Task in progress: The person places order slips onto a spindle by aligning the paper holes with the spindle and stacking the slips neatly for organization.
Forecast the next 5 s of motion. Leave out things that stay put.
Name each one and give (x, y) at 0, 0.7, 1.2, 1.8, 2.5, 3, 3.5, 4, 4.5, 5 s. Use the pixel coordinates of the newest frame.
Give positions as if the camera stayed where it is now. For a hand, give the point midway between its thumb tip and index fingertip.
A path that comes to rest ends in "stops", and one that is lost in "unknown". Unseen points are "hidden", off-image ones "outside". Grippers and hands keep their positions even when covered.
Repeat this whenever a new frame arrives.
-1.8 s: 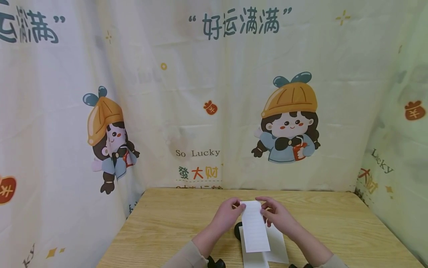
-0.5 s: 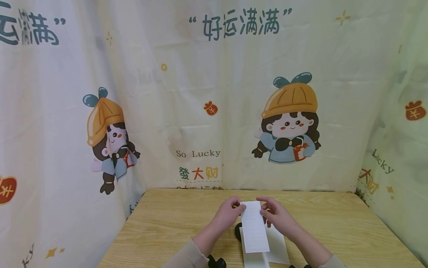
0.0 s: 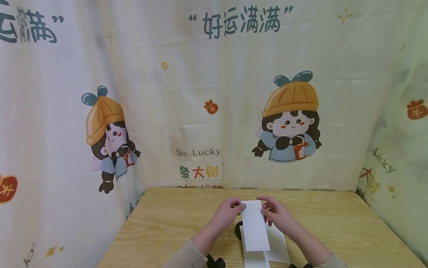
white lined order slip: (255, 226) (254, 226) (254, 227) (255, 227) (254, 231) (254, 234) (255, 237) (254, 240) (254, 243) (253, 244)
left hand: (246, 209) (245, 208) (245, 208) (244, 209) (243, 214) (243, 216) (243, 219) (243, 221) (243, 224) (242, 228)
right hand: (259, 206) (259, 206) (259, 207) (258, 208) (257, 212) (258, 215) (258, 218) (257, 221) (257, 224) (257, 228)

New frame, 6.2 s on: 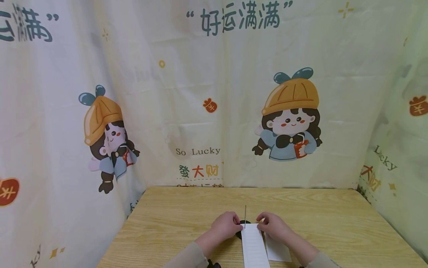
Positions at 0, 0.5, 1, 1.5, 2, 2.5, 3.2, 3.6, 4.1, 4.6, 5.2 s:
white lined order slip: (277, 249) (277, 249) (277, 249) (276, 240) (276, 241) (276, 241) (279, 239) (279, 239) (277, 236) (277, 231) (272, 226)
left hand: (241, 230) (241, 231) (241, 233) (241, 233) (241, 233) (241, 233) (241, 232) (241, 233) (241, 229) (239, 223) (241, 214)
right hand: (258, 227) (266, 228) (278, 227) (280, 228) (280, 229) (281, 230) (281, 221) (281, 220) (280, 217) (281, 212) (278, 205)

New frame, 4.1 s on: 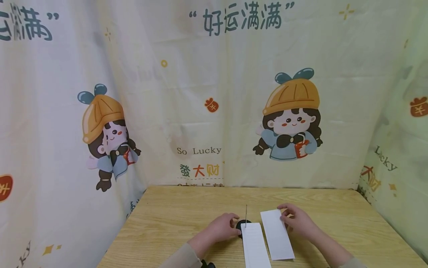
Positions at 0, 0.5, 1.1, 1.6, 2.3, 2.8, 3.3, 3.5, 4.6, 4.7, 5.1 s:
white lined order slip: (277, 234) (277, 230) (272, 224) (266, 222) (259, 225) stops
left hand: (241, 229) (239, 223) (241, 214) (243, 207) (247, 206) stops
right hand: (280, 216) (282, 212) (278, 205) (272, 202) (263, 205) stops

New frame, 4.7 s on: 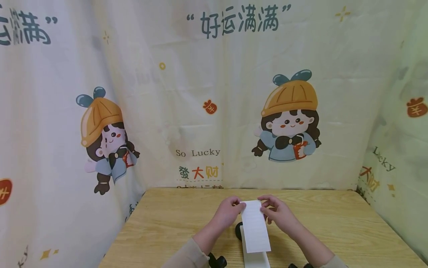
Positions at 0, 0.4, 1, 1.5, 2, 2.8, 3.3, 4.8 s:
white lined order slip: (255, 226) (256, 226) (255, 226) (255, 227) (254, 228) (255, 228) (256, 233) (255, 244)
left hand: (245, 208) (246, 208) (245, 207) (245, 207) (244, 207) (245, 208) (245, 214) (244, 225)
right hand: (260, 206) (260, 206) (260, 206) (260, 206) (259, 208) (259, 209) (259, 213) (260, 225)

